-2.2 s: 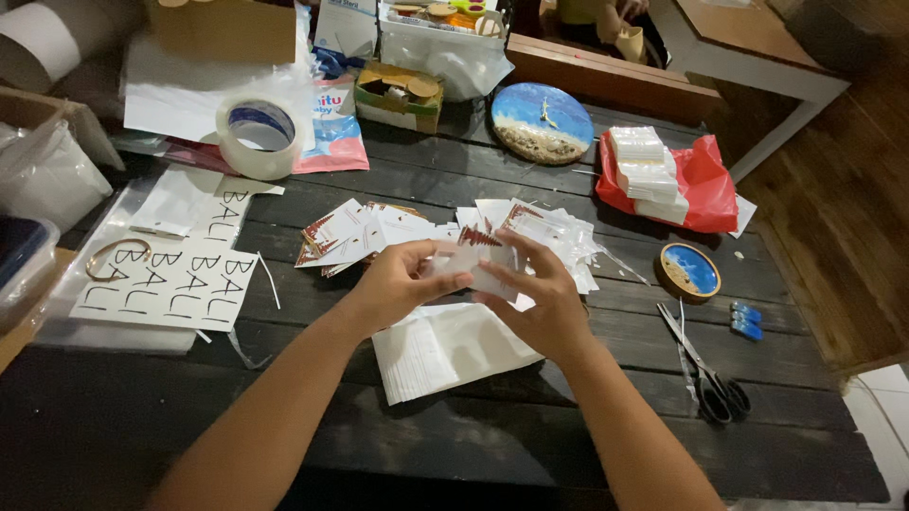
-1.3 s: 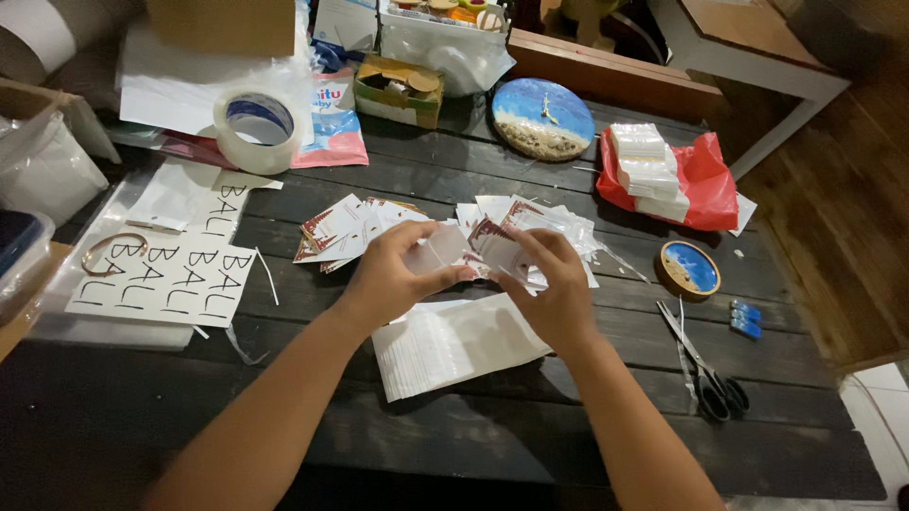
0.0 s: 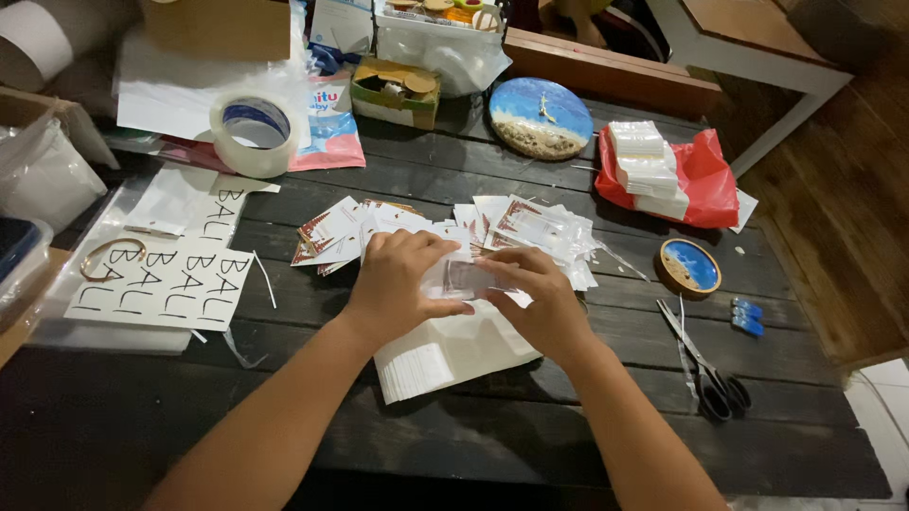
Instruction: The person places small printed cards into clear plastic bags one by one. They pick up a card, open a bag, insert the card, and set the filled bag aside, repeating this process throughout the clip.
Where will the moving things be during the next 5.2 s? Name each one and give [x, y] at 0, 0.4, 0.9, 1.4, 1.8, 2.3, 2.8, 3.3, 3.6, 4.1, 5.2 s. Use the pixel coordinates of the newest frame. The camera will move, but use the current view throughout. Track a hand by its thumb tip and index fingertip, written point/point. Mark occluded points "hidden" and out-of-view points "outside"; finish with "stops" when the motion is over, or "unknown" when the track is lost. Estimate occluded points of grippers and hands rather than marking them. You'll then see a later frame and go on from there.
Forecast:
printed card with red temple design: [474, 274] [480, 265] [459, 249] [441, 261] [441, 271] [442, 284] [445, 286] [502, 233] [526, 232] stops
small clear plastic bag: [442, 273] [440, 269] [435, 256] [440, 261] [444, 271] [451, 284] [453, 286] [511, 231] [537, 232] stops
small clear plastic bag: hidden hidden hidden hidden hidden hidden hidden [487, 335] [479, 338] [457, 325] [470, 270]
left hand: [472, 310]/[460, 248] [471, 309]/[458, 243] [467, 287]/[440, 216] [472, 296]/[451, 224] [471, 303]/[457, 236] [477, 315]/[470, 251] [480, 315]/[473, 254] [478, 284]/[432, 196] [469, 320]/[450, 295] [456, 310]/[456, 297] [451, 249]/[445, 242]
right hand: [483, 292]/[476, 258] [469, 312]/[508, 224] [512, 268]/[502, 234] [498, 279]/[480, 250] [491, 285]/[472, 258] [480, 302]/[464, 274] [475, 309]/[457, 283] [551, 237]/[534, 244] [576, 231]/[575, 238] [473, 311]/[470, 282] [491, 274]/[509, 258]

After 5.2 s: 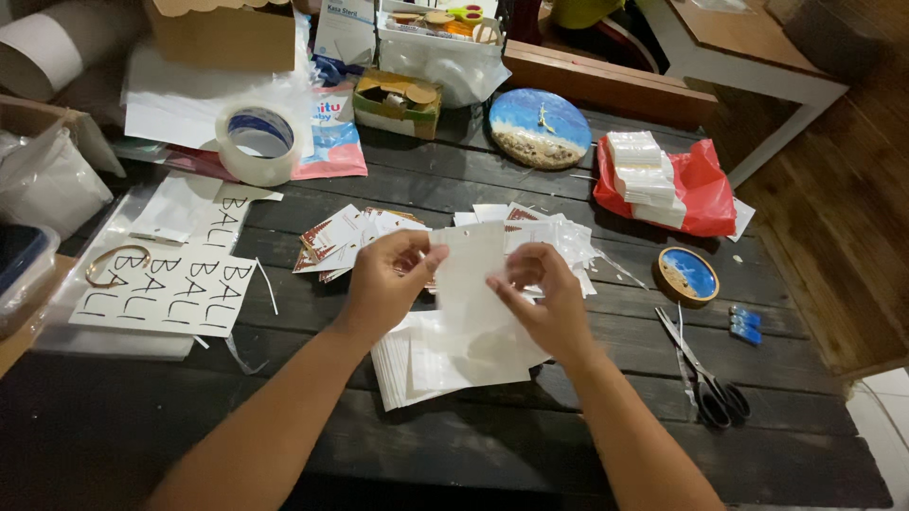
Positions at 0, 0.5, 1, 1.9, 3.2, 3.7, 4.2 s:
small clear plastic bag: [470, 277] [457, 260] [457, 254] [447, 262] [436, 255] [436, 259] [456, 274]
left hand: [451, 256]/[446, 250] [453, 265]/[462, 266] [480, 301]/[448, 299] [463, 292]/[447, 306] [459, 290]/[445, 305] [463, 293]/[453, 309] [471, 312]/[470, 230]
right hand: [491, 282]/[509, 266] [489, 281]/[483, 277] [480, 290]/[481, 291] [470, 293]/[475, 295] [470, 296]/[470, 292] [487, 289]/[497, 288] [491, 282]/[502, 272]

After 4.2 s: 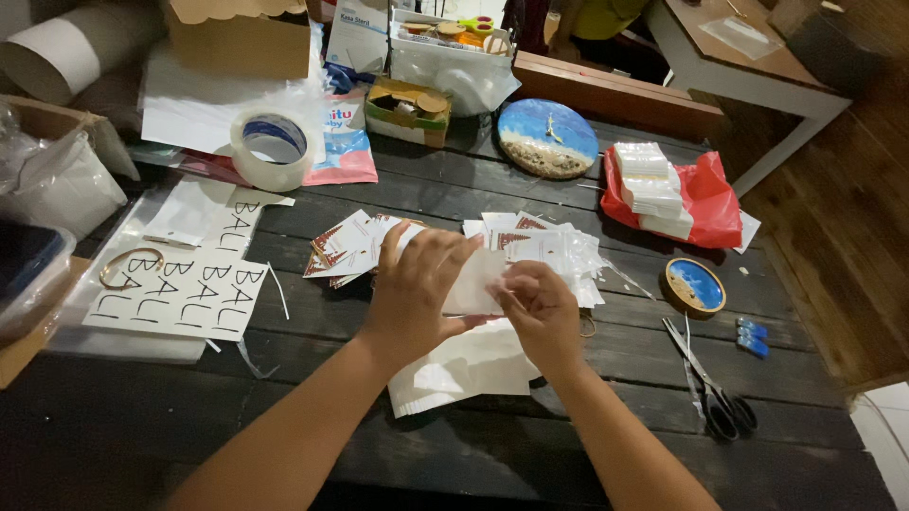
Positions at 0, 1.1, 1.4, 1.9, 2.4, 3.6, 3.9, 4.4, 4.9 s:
printed card with red temple design: [525, 248] [525, 248] [525, 248] [525, 248] [561, 248] [583, 257] stops
small clear plastic bag: [541, 250] [541, 250] [541, 250] [541, 250] [573, 248] [594, 255] stops
small clear plastic bag: [469, 281] [459, 274] [414, 246] [426, 267] [422, 266] [432, 272] [446, 287] [464, 301] [455, 301]
printed card with red temple design: hidden hidden hidden hidden hidden [503, 262] [526, 258] [499, 261] [497, 298]
pile of bagged cards: [551, 257] [551, 257] [551, 257] [551, 257] [563, 255] [585, 265] stops
left hand: [480, 319]/[482, 237] [471, 309]/[476, 251] [452, 250]/[418, 212] [456, 247]/[443, 245] [451, 245]/[439, 243] [462, 257]/[450, 254] [463, 259]/[462, 266] [475, 281]/[484, 290] [487, 280]/[480, 299]
right hand: [501, 289]/[511, 279] [502, 284]/[496, 274] [513, 280]/[508, 258] [479, 303]/[470, 277] [513, 268]/[527, 245] [508, 275]/[509, 265] [530, 250]/[528, 249] [485, 303]/[489, 294] [499, 314]/[502, 294]

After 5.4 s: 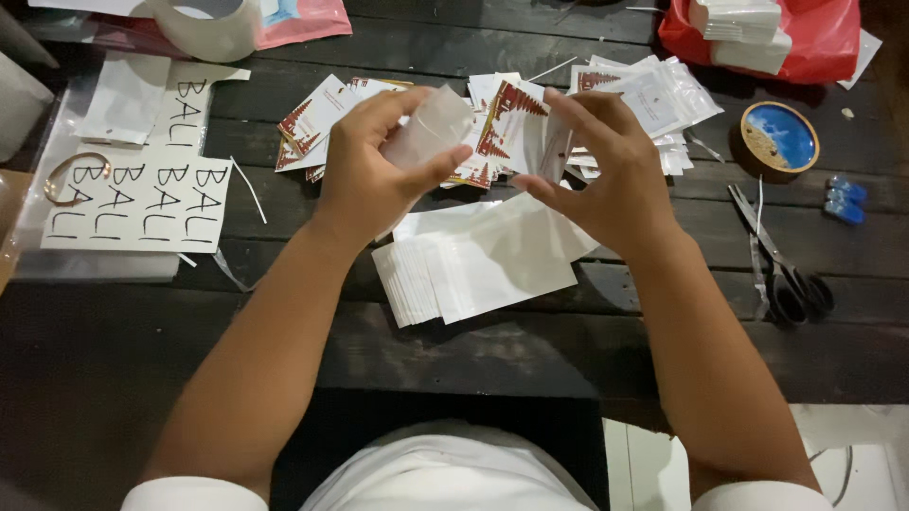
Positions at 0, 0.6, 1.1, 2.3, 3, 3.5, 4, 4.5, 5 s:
small clear plastic bag: [426, 135] [446, 158] [454, 172] [447, 169] [448, 154] [453, 170] [447, 166] [453, 169] [456, 180]
printed card with red temple design: [521, 131] [534, 144] [528, 161] [492, 156] [455, 150] [447, 172] [440, 167] [444, 172] [446, 183]
left hand: [465, 147]/[437, 100] [481, 184]/[452, 116] [479, 211]/[471, 136] [489, 206]/[473, 127] [489, 196]/[460, 111] [494, 211]/[482, 129] [494, 204]/[482, 116] [494, 214]/[485, 117] [501, 217]/[491, 127]
right hand: [518, 183]/[538, 110] [537, 166]/[542, 117] [527, 186]/[523, 145] [532, 156]/[535, 130] [525, 156]/[505, 147] [500, 184]/[484, 172] [499, 197]/[476, 174] [496, 195]/[481, 165] [486, 212]/[469, 177]

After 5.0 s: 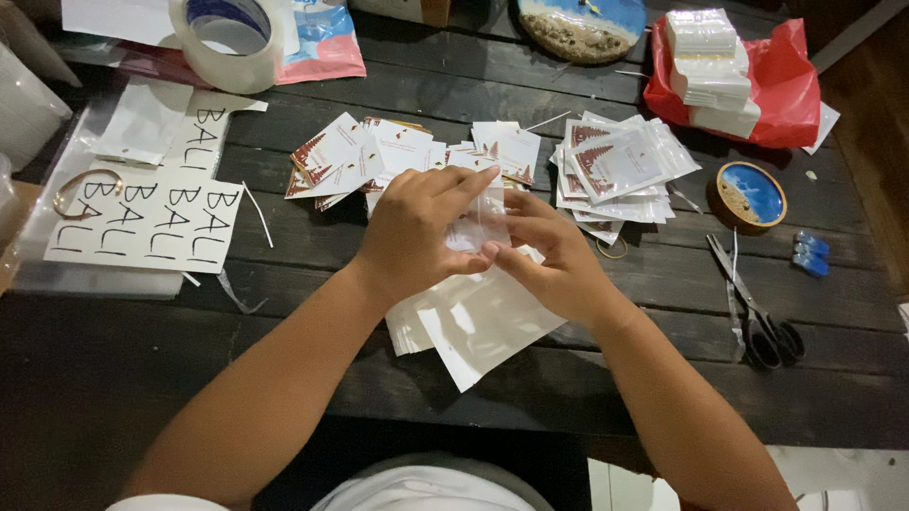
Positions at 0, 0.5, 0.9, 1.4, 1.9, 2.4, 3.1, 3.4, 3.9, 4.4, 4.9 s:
small clear plastic bag: [472, 223] [556, 169] [576, 184] [561, 183] stops
printed card with red temple design: [463, 226] [545, 172] [558, 191] [548, 186] stops
small clear plastic bag: [491, 321] [491, 321] [490, 303] [482, 288] [498, 256] [487, 172] [483, 189] [477, 186] [481, 172] [486, 179] [478, 178]
left hand: [500, 253]/[495, 171] [498, 233]/[475, 188] [482, 284]/[465, 253] [469, 235]/[470, 231] [451, 170]/[445, 186] [445, 162]/[404, 136] [456, 168]/[461, 166] [476, 194]/[478, 193] [508, 236]/[473, 228] [489, 226]/[467, 240] [493, 225]/[466, 236]
right hand: [488, 248]/[473, 215] [613, 146]/[585, 157] [604, 158]/[625, 165] [507, 252]/[507, 219] [528, 209]/[531, 201] [549, 180]/[553, 178] [517, 203]/[550, 156] [507, 212]/[504, 205] [500, 225]/[506, 222] [494, 230]/[500, 222] [511, 213]/[518, 210]

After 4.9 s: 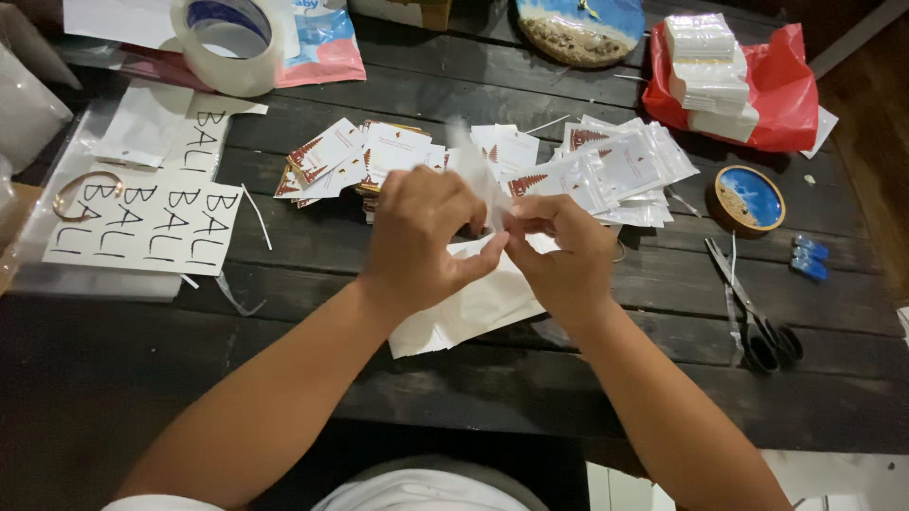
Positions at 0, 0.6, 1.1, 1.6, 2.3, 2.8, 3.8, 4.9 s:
small clear plastic bag: [560, 186] [560, 186] [560, 186] [560, 186] [600, 167] [610, 173] stops
printed card with red temple design: [547, 187] [547, 187] [547, 187] [547, 187] [587, 172] [596, 176] stops
small clear plastic bag: [477, 182] [476, 225] [475, 234] [465, 211] [444, 179] [443, 177] [435, 175] [458, 207]
left hand: [491, 228]/[465, 239] [490, 261]/[494, 166] [489, 266]/[499, 185] [475, 253]/[487, 172] [485, 233]/[435, 129] [477, 219]/[437, 133] [479, 199]/[430, 137] [489, 238]/[484, 187]
right hand: [510, 216]/[516, 213] [500, 223]/[507, 208] [502, 237]/[475, 218] [534, 204]/[519, 203] [551, 175]/[555, 174] [498, 239]/[520, 236] [493, 221]/[497, 214] [494, 237]/[501, 189]

